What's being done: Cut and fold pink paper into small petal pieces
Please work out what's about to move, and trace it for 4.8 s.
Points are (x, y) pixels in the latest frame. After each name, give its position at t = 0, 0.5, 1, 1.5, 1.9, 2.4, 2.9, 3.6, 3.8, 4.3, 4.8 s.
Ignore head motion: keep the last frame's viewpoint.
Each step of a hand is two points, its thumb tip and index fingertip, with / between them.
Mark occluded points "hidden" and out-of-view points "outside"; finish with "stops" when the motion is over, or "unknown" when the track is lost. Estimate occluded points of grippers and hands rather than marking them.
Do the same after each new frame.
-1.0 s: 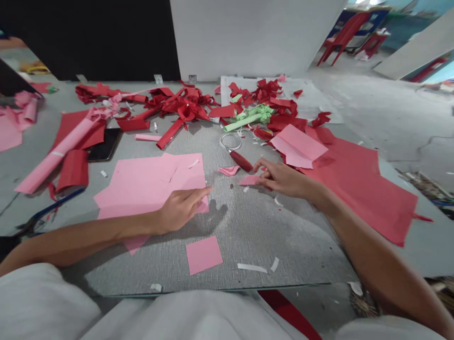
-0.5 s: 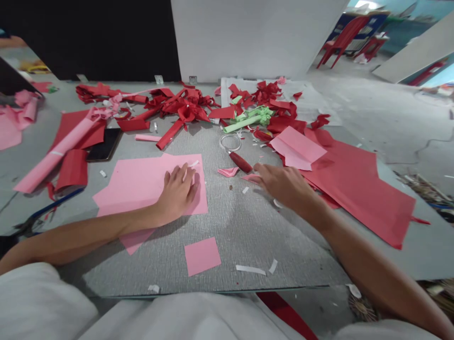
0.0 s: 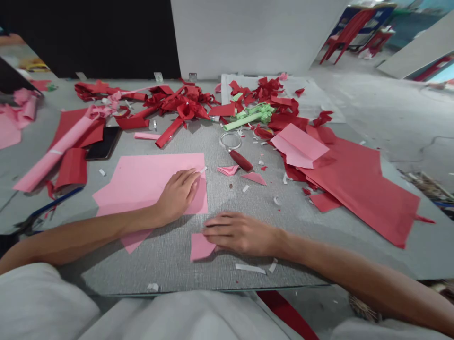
small pink paper square: (202, 246) (219, 198) (219, 198) (219, 195) (218, 197) (219, 199) stops
left hand: (193, 181)/(201, 175) (206, 203)/(216, 200) (209, 198)/(214, 197) (207, 198)/(213, 196) (207, 197)/(215, 194) (207, 199)/(214, 199) (207, 199)/(217, 196) (206, 202)/(217, 198) (206, 201)/(215, 199) (203, 203)/(218, 194) (201, 203)/(219, 193)
right hand: (213, 247)/(203, 241) (219, 188)/(227, 197) (219, 188)/(208, 186) (219, 189)/(221, 188) (219, 189)/(211, 189) (220, 189)/(214, 193) (219, 189)/(213, 195) (223, 192)/(215, 199) (221, 193)/(215, 199) (226, 192)/(214, 195) (221, 199)/(221, 201)

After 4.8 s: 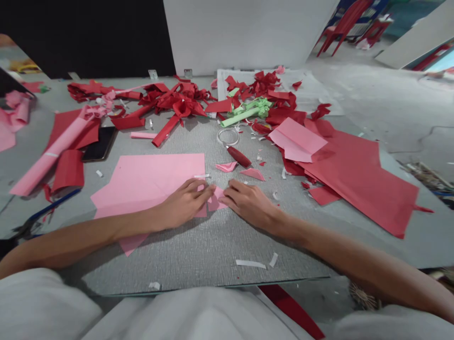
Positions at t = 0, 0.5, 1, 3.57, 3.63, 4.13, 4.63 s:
black smartphone: (99, 144) (99, 144) (99, 144) hidden hidden (124, 148) (124, 149)
right hand: (220, 196)/(221, 199) (217, 196)/(214, 193) (216, 196)/(213, 193) (217, 194)/(212, 189) stops

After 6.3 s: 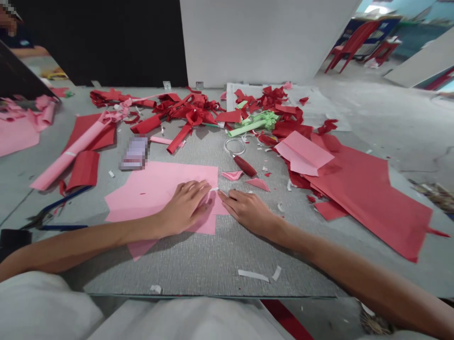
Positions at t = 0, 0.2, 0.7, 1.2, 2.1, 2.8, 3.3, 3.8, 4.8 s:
stack of large pink sheets: (162, 198) (163, 198) (161, 197) (154, 194) (150, 192) stops
left hand: (207, 202)/(212, 188) (209, 203)/(215, 196) (211, 203)/(218, 192) (199, 197)/(207, 188) (196, 206)/(218, 198) (203, 205)/(216, 201) (199, 194)/(212, 192) (202, 193)/(203, 198) (204, 205)/(217, 204)
right hand: (222, 201)/(216, 196) (221, 202)/(216, 199) (222, 201)/(214, 197) (223, 198)/(216, 194) (221, 200)/(220, 201) (219, 205)/(222, 205) (226, 194)/(220, 196) (225, 196)/(218, 190) (228, 194)/(227, 189)

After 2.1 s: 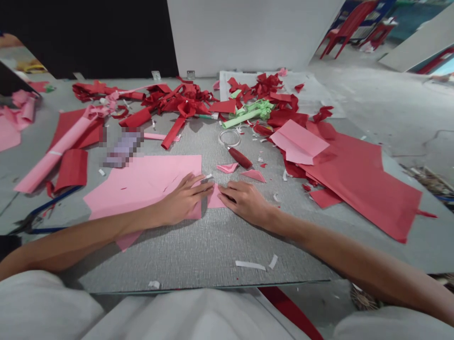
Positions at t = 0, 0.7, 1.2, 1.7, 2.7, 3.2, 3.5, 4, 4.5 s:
left hand: (192, 201)/(214, 192) (199, 200)/(213, 195) (194, 188)/(207, 186) (197, 188)/(199, 193) (200, 200)/(213, 198) (199, 202)/(217, 194) (200, 206)/(218, 196) (199, 200)/(215, 193) (200, 204)/(218, 197)
right hand: (217, 193)/(216, 194) (215, 199)/(218, 198) (221, 187)/(216, 189) (221, 189)/(213, 183) (224, 187)/(223, 182) (225, 187)/(217, 188) (225, 186)/(220, 186) (225, 188)/(222, 191) (222, 192)/(215, 195)

